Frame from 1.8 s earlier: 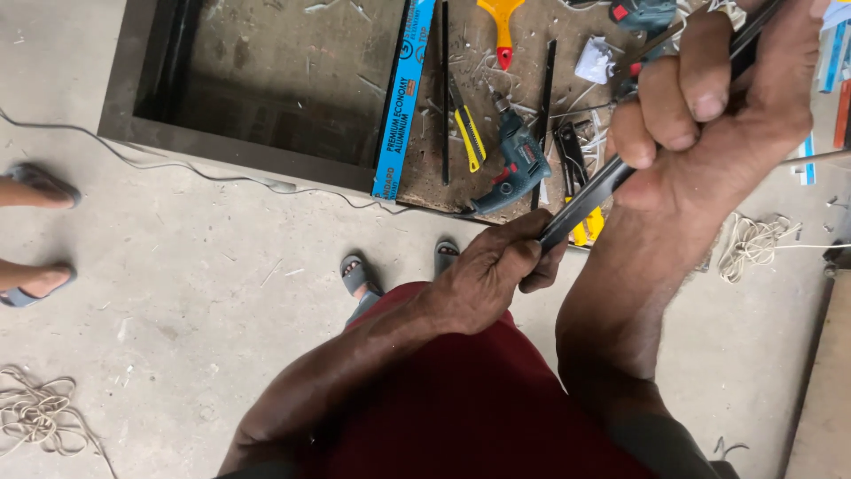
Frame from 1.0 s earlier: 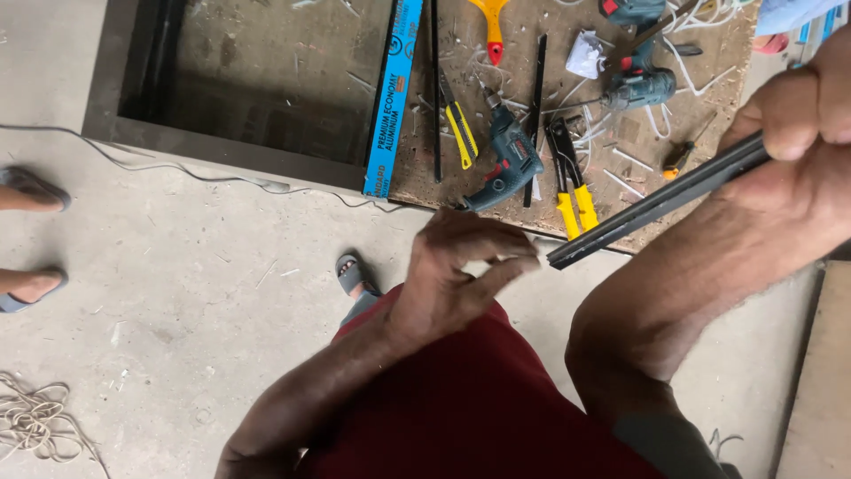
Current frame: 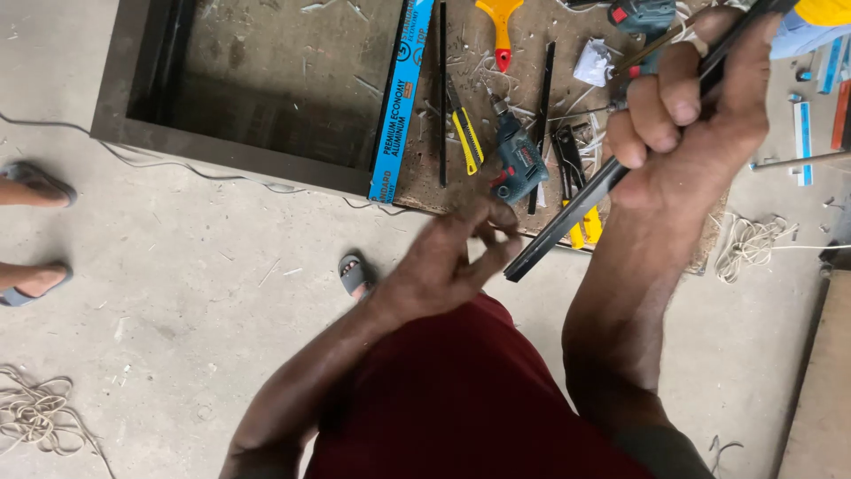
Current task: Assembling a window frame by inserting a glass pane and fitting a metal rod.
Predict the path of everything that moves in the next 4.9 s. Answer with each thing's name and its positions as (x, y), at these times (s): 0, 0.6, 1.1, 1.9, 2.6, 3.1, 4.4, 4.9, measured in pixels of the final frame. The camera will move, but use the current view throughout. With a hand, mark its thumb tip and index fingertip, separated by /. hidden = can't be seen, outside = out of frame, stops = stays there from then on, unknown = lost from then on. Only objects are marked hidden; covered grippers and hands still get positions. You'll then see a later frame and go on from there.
long black metal rod: (617, 170) (613, 136) (625, 44) (558, 30) (573, 55) outside (625, 77) (578, 70)
left hand: (517, 243)/(508, 242) (522, 232)/(535, 248) (471, 215)/(476, 199) (479, 190)/(495, 173) (487, 229)/(505, 198) (487, 153)/(496, 168) (497, 209)/(501, 165) (502, 205)/(501, 167)
right hand: (771, 34)/(701, 29) (716, 52)/(647, 40) (621, 65)/(578, 65) (515, 137)/(485, 130) (568, 93)/(528, 89) (506, 122)/(507, 116) (507, 156)/(493, 153) (521, 171)/(507, 168)

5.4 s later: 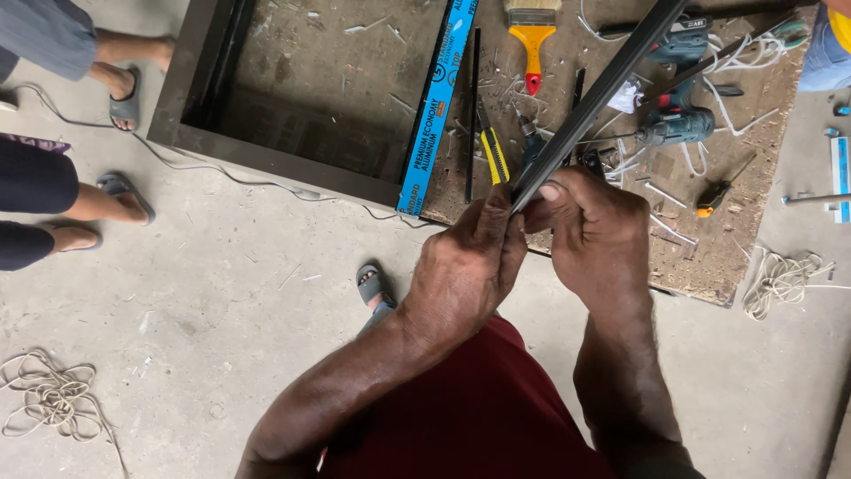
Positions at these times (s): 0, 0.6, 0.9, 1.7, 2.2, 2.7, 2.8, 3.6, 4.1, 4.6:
long black metal rod: (592, 104) (572, 109) (564, 111) (589, 111) (599, 116) (592, 125) (589, 127) (575, 118) (509, 171) (516, 173)
left hand: (518, 220)/(515, 184) (512, 220)/(507, 185) (508, 220)/(503, 187) (529, 205)/(534, 172) (520, 227)/(531, 170) (518, 240)/(529, 180) (518, 240)/(531, 180) (508, 243)/(513, 186) (491, 215)/(511, 182) (489, 214)/(496, 186)
right hand: (550, 181)/(535, 189) (545, 166)/(532, 180) (558, 153)/(538, 167) (542, 167)/(527, 167) (561, 172)/(541, 170) (566, 169)/(544, 169) (567, 168)/(547, 170) (577, 135)/(560, 153) (517, 178)/(512, 158) (501, 196)/(492, 176)

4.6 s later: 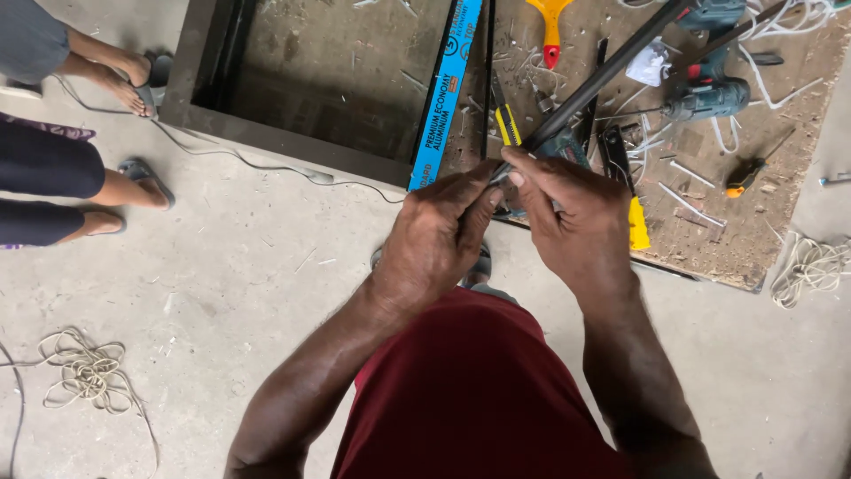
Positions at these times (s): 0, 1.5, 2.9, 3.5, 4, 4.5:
long black metal rod: (529, 144) (517, 133) (516, 125) (524, 111) (535, 102) (545, 116)
left hand: (500, 188)/(508, 158) (480, 191)/(486, 164) (476, 187)/(482, 159) (474, 185)/(481, 160) (472, 187)/(479, 157) (472, 209)/(477, 180)
right hand: (514, 169)/(503, 148) (519, 147)/(502, 120) (502, 148)/(478, 124) (523, 135)/(499, 108) (542, 108)/(532, 88) (609, 68)/(577, 51)

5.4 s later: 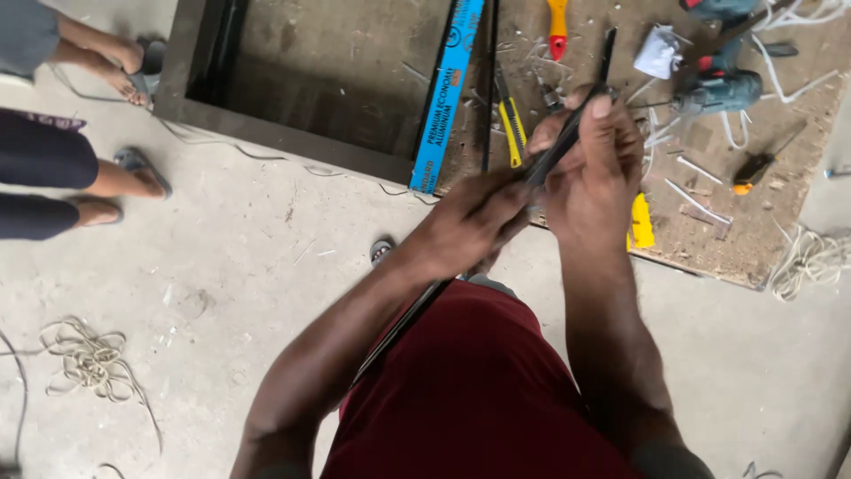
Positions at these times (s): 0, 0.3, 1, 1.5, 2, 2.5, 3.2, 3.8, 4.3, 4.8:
long black metal rod: (495, 224) (507, 221) (515, 210) (575, 186) (595, 158) (639, 159) (605, 147) (625, 154) (654, 154) (657, 157)
left hand: (521, 189)/(540, 214) (528, 202)/(539, 211) (491, 236)/(487, 261) (474, 266)/(477, 281) (537, 215)/(552, 231) (534, 242)/(537, 266) (544, 217)/(550, 240) (533, 261)/(547, 271) (523, 277)/(539, 291) (548, 264)/(563, 272)
right hand: (610, 106)/(577, 104) (635, 99)/(600, 98) (671, 60)/(633, 62) (795, 12)/(736, 37) (767, 38)/(702, 23) (848, 12)/(780, 5) outside/(712, 3) (775, 10)/(727, 5) outside/(794, 18) outside/(791, 31)

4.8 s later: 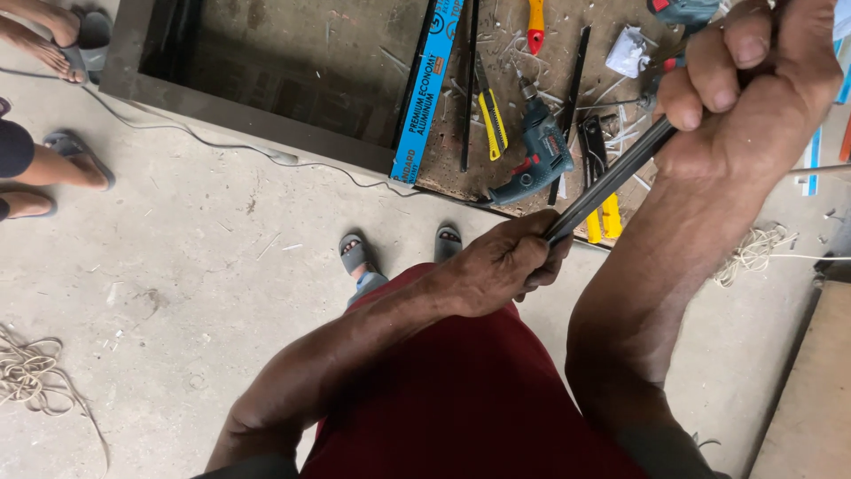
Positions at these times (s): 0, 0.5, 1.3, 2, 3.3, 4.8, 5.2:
long black metal rod: (648, 146) (644, 146) (653, 135) (659, 134) (681, 149) (575, 148) (604, 152)
left hand: (540, 251)/(555, 259) (555, 236)/(563, 255) (538, 249)/(563, 257) (533, 233)/(554, 248) (488, 225)/(519, 214) (486, 198)/(504, 169) (471, 258)/(497, 247)
right hand: outside/(771, 30) outside/(761, 35) outside/(772, 32) outside/(797, 32) outside/(850, 48) (684, 14)/(642, 19) (766, 25)/(728, 36)

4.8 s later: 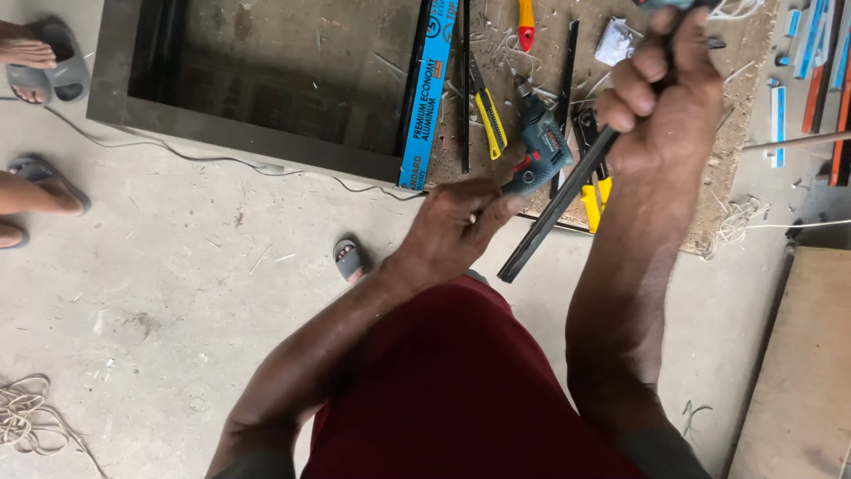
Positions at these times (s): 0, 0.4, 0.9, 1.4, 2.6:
long black metal rod: (598, 149) (629, 151) (624, 162) (631, 163) (594, 13)
left hand: (516, 205)/(528, 174) (502, 265)/(525, 251) (494, 259)/(504, 277) (491, 267)/(512, 272) (470, 194)/(467, 173)
right hand: (706, 14)/(663, 20) (782, 21)/(744, 32) (787, 51)/(738, 73) (803, 49)/(760, 61) outside

